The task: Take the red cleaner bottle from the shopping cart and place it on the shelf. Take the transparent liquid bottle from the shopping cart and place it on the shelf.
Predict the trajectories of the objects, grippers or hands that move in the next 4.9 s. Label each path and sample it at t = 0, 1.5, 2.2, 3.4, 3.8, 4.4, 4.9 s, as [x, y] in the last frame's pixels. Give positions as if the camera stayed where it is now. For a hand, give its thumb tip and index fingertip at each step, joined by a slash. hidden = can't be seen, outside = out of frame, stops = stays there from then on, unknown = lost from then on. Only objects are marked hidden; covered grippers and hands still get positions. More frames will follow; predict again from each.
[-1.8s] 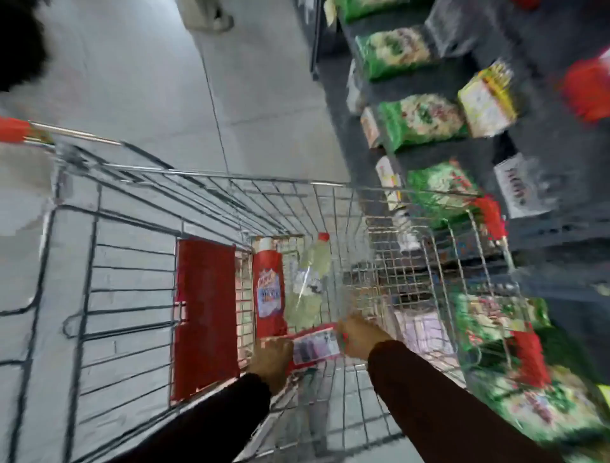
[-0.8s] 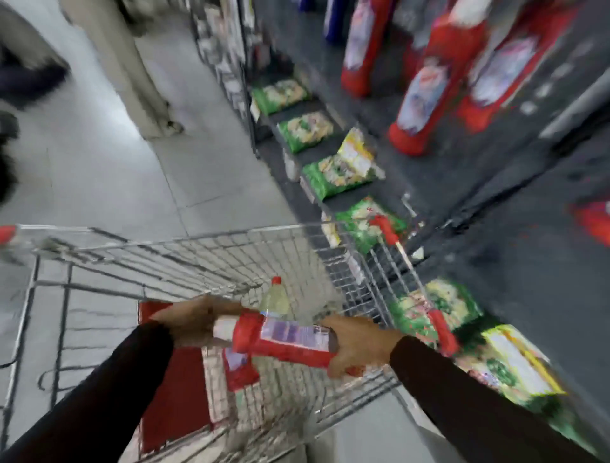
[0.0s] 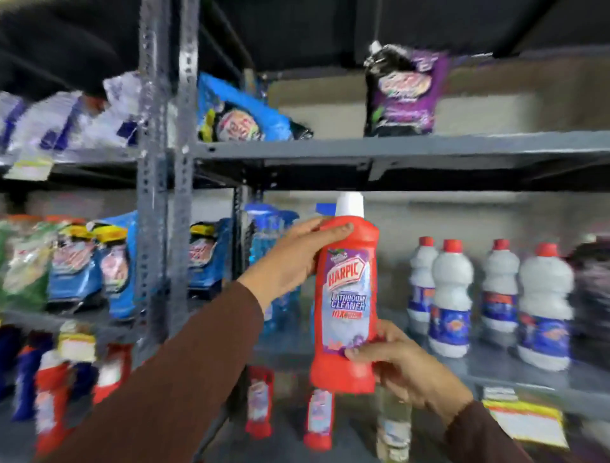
red Harpic cleaner bottle: [345, 301] [239, 450] [238, 428] hidden hidden [216, 422] [216, 422]
clear bleach bottle with red cap: outside outside outside outside outside outside [353, 300]
left hand: [348, 237]/[356, 236] outside [223, 456]/[219, 452] outside outside outside [380, 387]/[359, 343]
right hand: [343, 367]/[326, 340] outside outside/[229, 458] outside outside [218, 425]/[224, 396] [357, 264]/[358, 234]

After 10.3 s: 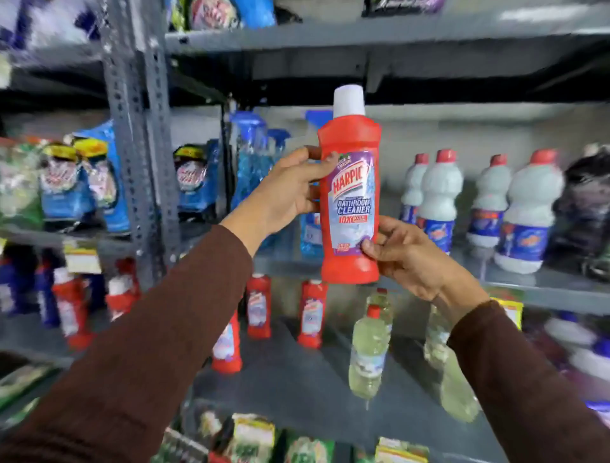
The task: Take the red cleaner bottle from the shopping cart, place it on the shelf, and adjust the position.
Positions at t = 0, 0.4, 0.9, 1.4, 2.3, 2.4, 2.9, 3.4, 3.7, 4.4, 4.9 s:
red Harpic cleaner bottle: [227, 342] [227, 342] [227, 342] [227, 342] [227, 342] [227, 342] [227, 342] [227, 342] [225, 326] [251, 326] [251, 324]
red Harpic cleaner bottle: [349, 194] [382, 146] [312, 273] [291, 350] [297, 333] [298, 333] [306, 334] stops
left hand: [337, 164]/[335, 160] [374, 109]/[372, 114] [304, 249]/[303, 242] [284, 341]/[286, 331] [277, 356]/[284, 364] [279, 356]/[287, 363] [287, 358]/[291, 356] [238, 372]/[239, 367] [224, 362]/[221, 346] [234, 367]/[241, 348] [232, 368]/[239, 350]
right hand: [361, 253]/[346, 229] [393, 205]/[379, 182] [316, 330]/[309, 299] [298, 394]/[297, 358] [300, 372]/[300, 358] [300, 372]/[300, 358] [307, 372]/[308, 356] [323, 385]/[314, 381] [256, 373]/[255, 355] [259, 362]/[261, 347] [257, 363]/[259, 346]

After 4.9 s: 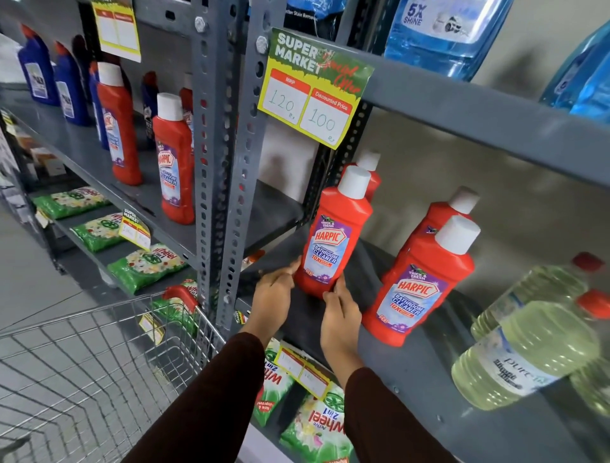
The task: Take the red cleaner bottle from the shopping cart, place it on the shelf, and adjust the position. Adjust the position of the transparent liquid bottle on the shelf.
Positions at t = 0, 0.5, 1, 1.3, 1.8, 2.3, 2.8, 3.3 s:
red Harpic cleaner bottle: [332, 237] [318, 241] stops
clear bleach bottle with red cap: [526, 353] [526, 353] [526, 355] [547, 368] [561, 371] stops
left hand: [287, 283]/[303, 263] [346, 380]/[367, 385] [472, 392]/[460, 368] [477, 410]/[481, 384] [499, 420]/[511, 419] outside outside outside/[602, 433]
right hand: [328, 293]/[334, 271] [416, 398]/[408, 382] [514, 422]/[533, 396] [545, 432]/[559, 402] [580, 459]/[582, 439] outside outside outside

